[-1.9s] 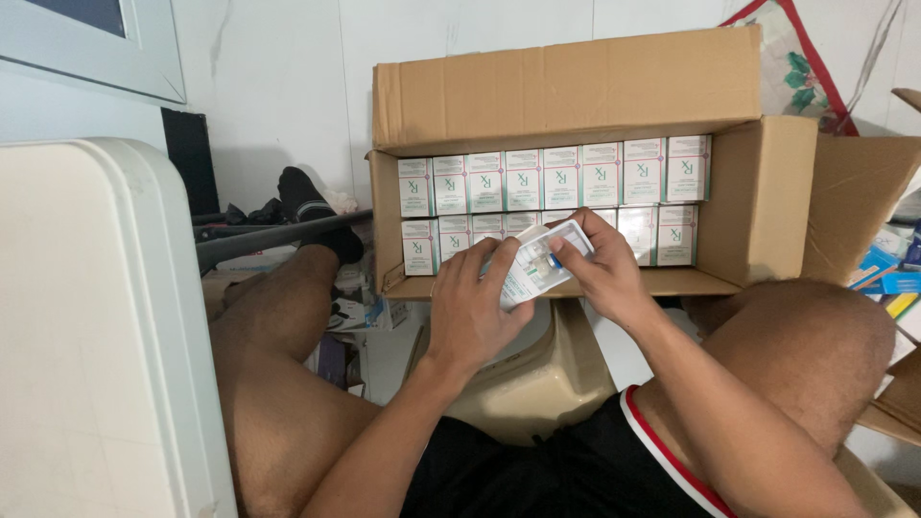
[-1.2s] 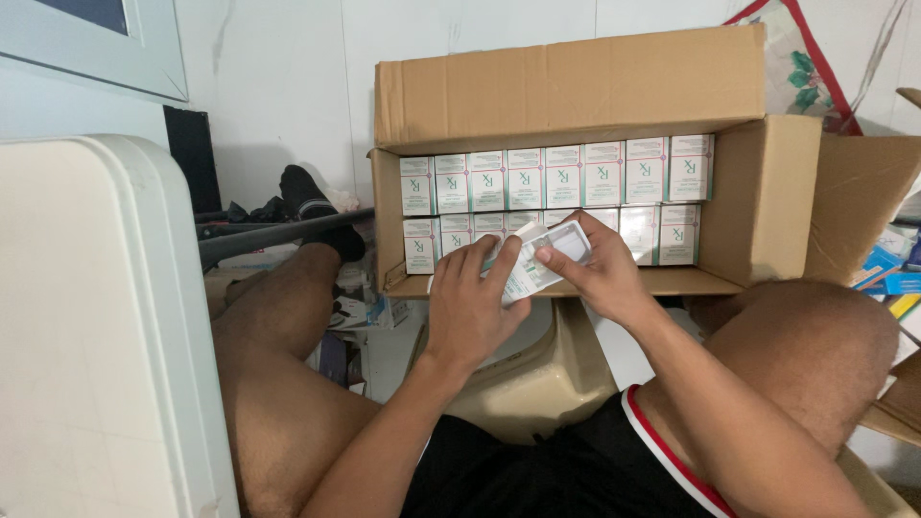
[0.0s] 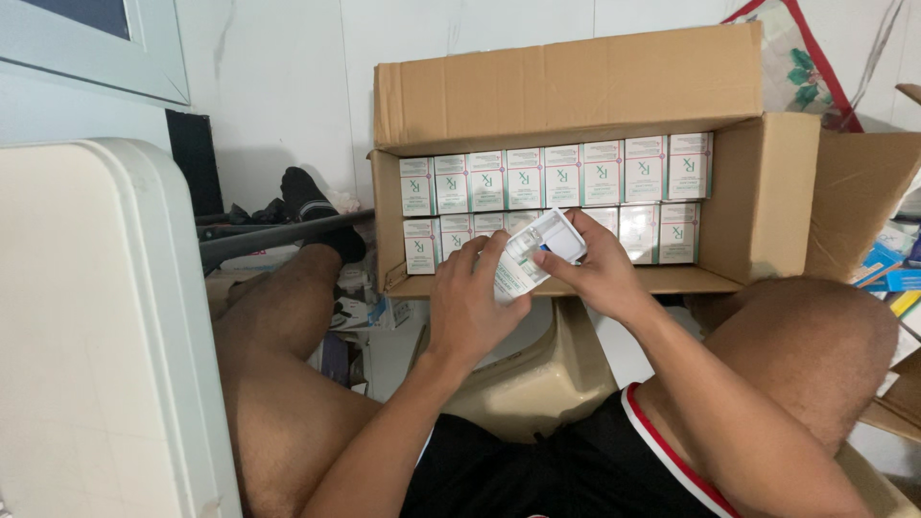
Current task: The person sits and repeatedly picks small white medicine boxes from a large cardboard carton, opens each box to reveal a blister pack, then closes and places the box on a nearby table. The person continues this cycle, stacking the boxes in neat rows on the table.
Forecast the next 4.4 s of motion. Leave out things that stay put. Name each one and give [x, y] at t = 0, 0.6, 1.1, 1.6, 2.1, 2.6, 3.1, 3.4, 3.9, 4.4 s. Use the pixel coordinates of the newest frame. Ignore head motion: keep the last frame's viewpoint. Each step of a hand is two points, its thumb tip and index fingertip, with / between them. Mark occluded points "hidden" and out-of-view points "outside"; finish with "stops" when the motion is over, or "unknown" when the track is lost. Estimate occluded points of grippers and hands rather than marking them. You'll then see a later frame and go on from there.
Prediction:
white blister tray with vial: [543, 248] [540, 246] [534, 240] [511, 266] [495, 279] [489, 273] [489, 269] [490, 273] hidden hidden
left hand: [523, 295]/[501, 232] [517, 292]/[499, 231] [512, 286]/[490, 229] [515, 290]/[487, 232] [520, 295]/[491, 246] [526, 294]/[476, 241] [522, 291]/[476, 226] [524, 290]/[477, 237] [529, 287]/[490, 231] [531, 296]/[504, 240]
right hand: [538, 258]/[545, 236] [534, 266]/[545, 241] [548, 247]/[544, 240] [534, 272]/[522, 264] [519, 303]/[507, 281] [519, 294]/[514, 277] [526, 294]/[520, 282] [525, 295]/[524, 281] [531, 271]/[531, 254] [546, 263]/[548, 263]

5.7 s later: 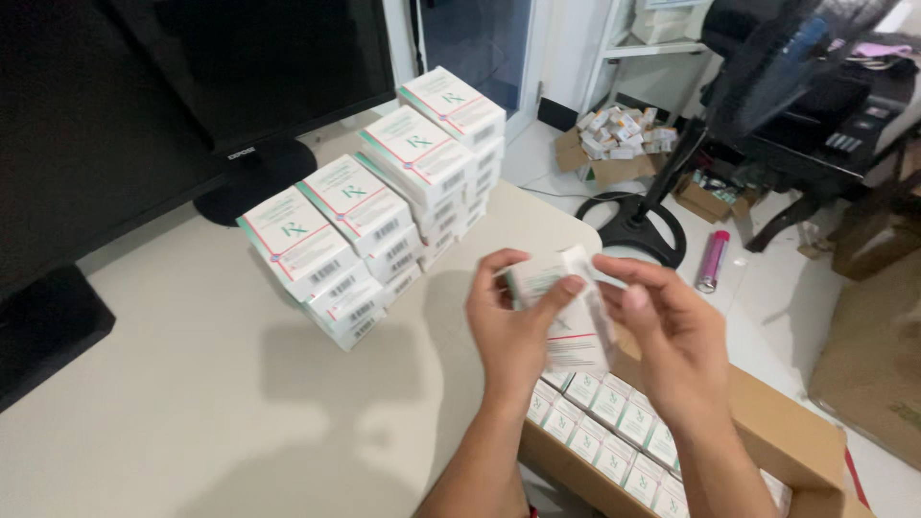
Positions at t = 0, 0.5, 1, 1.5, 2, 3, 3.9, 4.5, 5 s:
white Rx medicine box: [563, 312] [500, 252] [517, 234] [501, 247] stops
white Rx medicine box: [416, 147] [416, 147] [416, 147] [436, 155] [450, 161] [434, 315] [422, 316] stops
white Rx medicine box: [294, 236] [294, 236] [294, 236] [294, 236] [294, 236] [294, 236] [297, 245] [303, 261] [294, 258]
white Rx medicine box: [331, 292] [331, 292] [331, 292] [331, 292] [331, 292] [331, 292] [335, 298] [345, 311] [353, 311]
left hand: [577, 277]/[531, 254] [499, 275]/[460, 250] [539, 264]/[495, 237] [517, 161]/[472, 64] [474, 210]/[432, 127] [474, 372]/[458, 337] [360, 313]/[274, 218] [356, 318]/[279, 238] [345, 309]/[265, 240]
right hand: [613, 304]/[609, 262] [535, 320]/[528, 271] [549, 289]/[533, 241] [547, 269]/[546, 209] [498, 189]/[476, 131] [516, 332]/[490, 306] [402, 331]/[391, 307] [363, 368]/[369, 342] [352, 360]/[374, 344]

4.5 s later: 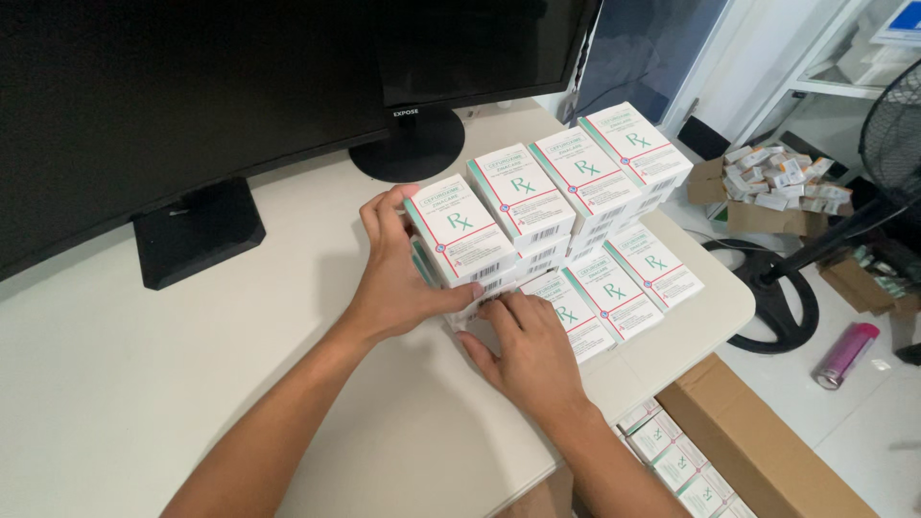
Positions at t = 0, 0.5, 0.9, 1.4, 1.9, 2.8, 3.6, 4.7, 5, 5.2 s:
white Rx medicine box: [568, 317] [568, 317] [568, 317] [568, 317] [568, 317] [568, 312] [552, 298] [535, 276] stops
white Rx medicine box: [613, 294] [613, 294] [613, 294] [613, 294] [613, 294] [613, 294] [613, 294] [589, 251] [584, 249] [592, 248]
white Rx medicine box: [458, 227] [447, 222] [444, 258] [497, 373] [512, 353] [525, 340] [515, 324] [503, 294] [499, 293] [507, 297]
white Rx medicine box: [472, 281] [477, 282] [489, 291] [544, 389] [651, 420] [729, 329] [710, 291] stops
left hand: [475, 288]/[416, 188] [465, 276]/[401, 188] [483, 316]/[380, 215] [512, 455]/[432, 338] [521, 420]/[471, 342] [567, 383]/[603, 335] [546, 360]/[588, 321] [527, 338]/[536, 298] [524, 336]/[535, 296] [524, 348]/[527, 301]
right hand: [470, 339]/[482, 315] [459, 327]/[486, 318] [482, 348]/[509, 323] [535, 447]/[573, 429] [636, 470]/[717, 461] [715, 379]/[784, 356] [679, 346]/[746, 315] [586, 332]/[594, 287] [579, 334]/[591, 286] [577, 339]/[592, 296]

